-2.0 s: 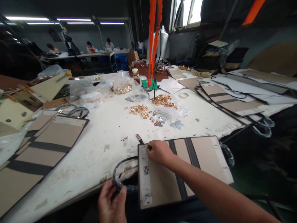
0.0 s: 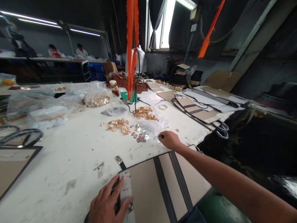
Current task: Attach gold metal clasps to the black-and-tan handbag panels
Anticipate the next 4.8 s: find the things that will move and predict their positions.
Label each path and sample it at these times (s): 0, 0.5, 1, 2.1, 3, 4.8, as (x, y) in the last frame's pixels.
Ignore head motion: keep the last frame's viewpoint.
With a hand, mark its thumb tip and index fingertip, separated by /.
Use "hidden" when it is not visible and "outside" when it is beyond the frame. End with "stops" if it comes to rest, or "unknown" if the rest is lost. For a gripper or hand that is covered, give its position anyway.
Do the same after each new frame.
tan handbag panel with black stripes: (165, 189) (166, 191) (168, 200) (169, 200) (175, 201) (171, 201)
small hand tool with black tip: (162, 136) (167, 133) (139, 166) (132, 173) (147, 164) (126, 171)
small silver backing plate: hidden hidden (130, 177) (126, 182) (129, 179) (127, 182)
left hand: (122, 196)/(123, 179) (123, 194)/(123, 179) (125, 198)/(123, 180) (121, 192)/(120, 177) (128, 179)/(121, 185) (123, 181)/(119, 188)
right hand: (161, 140)/(159, 140) (167, 137)/(166, 138) (137, 177)/(134, 177) (130, 181)/(131, 179) (138, 159)/(145, 169) (114, 169)/(125, 175)

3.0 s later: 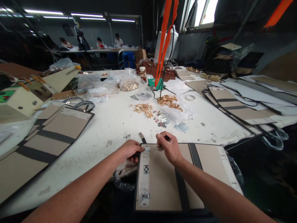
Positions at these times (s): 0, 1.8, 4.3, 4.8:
tan handbag panel with black stripes: (185, 177) (192, 181) hidden hidden
tan handbag panel with black stripes: (44, 144) (44, 144) outside (38, 170)
small hand tool with black tip: (165, 140) (147, 139) hidden hidden
left hand: (147, 148)/(141, 151) (143, 149)/(139, 152) (56, 135)/(55, 126) unknown
right hand: (158, 133)/(162, 143) (138, 134)/(146, 142) unknown

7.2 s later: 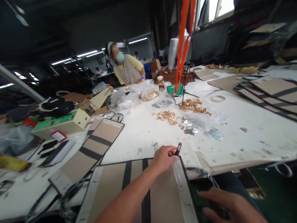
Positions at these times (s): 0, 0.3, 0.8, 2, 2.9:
tan handbag panel with black stripes: (137, 192) (135, 189) (134, 183) hidden (139, 183)
small hand tool with black tip: (218, 209) (185, 177) (185, 174) (152, 114) (200, 148)
left hand: (177, 159)/(178, 150) (177, 161)/(174, 155) (175, 175)/(172, 164) unknown
right hand: (205, 207)/(195, 197) (182, 175)/(175, 170) (179, 172)/(175, 173) (153, 115)/(153, 116) (193, 157)/(187, 153)

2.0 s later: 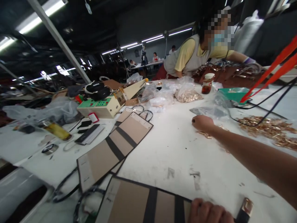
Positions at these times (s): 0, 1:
small hand tool with black tip: (194, 121) outside
right hand: (195, 124)/(194, 124) outside

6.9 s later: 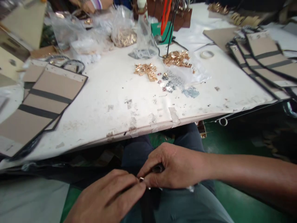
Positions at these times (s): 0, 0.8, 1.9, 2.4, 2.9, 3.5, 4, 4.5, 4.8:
tan handbag panel with black stripes: (84, 177) (110, 151) (106, 143) (104, 139) (107, 146) (105, 143) (106, 147) (105, 144) (105, 141)
small hand tool with black tip: (158, 168) (155, 115) (152, 118) (161, 108) (190, 92) (187, 91) (148, 108) (147, 109) (151, 107)
left hand: (124, 184)/(140, 177) (140, 107)/(144, 109) (143, 123)/(143, 114) (144, 123)/(143, 114) (145, 123)/(144, 114) (144, 124)/(143, 114) stops
right hand: (145, 183)/(139, 182) (152, 115)/(152, 116) (152, 118)/(152, 118) (159, 107)/(159, 107) (186, 95)/(185, 96) (185, 95)/(183, 96) (146, 113)/(143, 115) (145, 114)/(144, 113) (147, 109)/(146, 106)

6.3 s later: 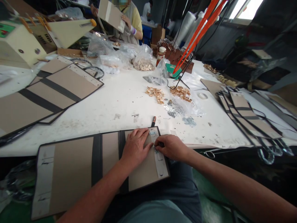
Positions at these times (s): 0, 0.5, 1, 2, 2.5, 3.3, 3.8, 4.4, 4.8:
small hand tool with black tip: (161, 144) (161, 144) (160, 143) (161, 145) (165, 124) (153, 120) (151, 123) (158, 122) (169, 129)
left hand: (150, 143)/(151, 131) (150, 143)/(150, 131) (151, 143)/(151, 131) (151, 143)/(151, 131) (150, 142)/(151, 131) (150, 142)/(149, 131) (151, 142)/(149, 131) (155, 169)/(153, 147) (148, 180)/(155, 156)
right hand: (158, 147)/(156, 147) (158, 146)/(158, 149) (158, 146)/(158, 149) (158, 147)/(158, 145) (173, 108)/(175, 118) (144, 110)/(154, 124) (148, 113)/(156, 128) (153, 113)/(158, 127) (168, 115)/(169, 130)

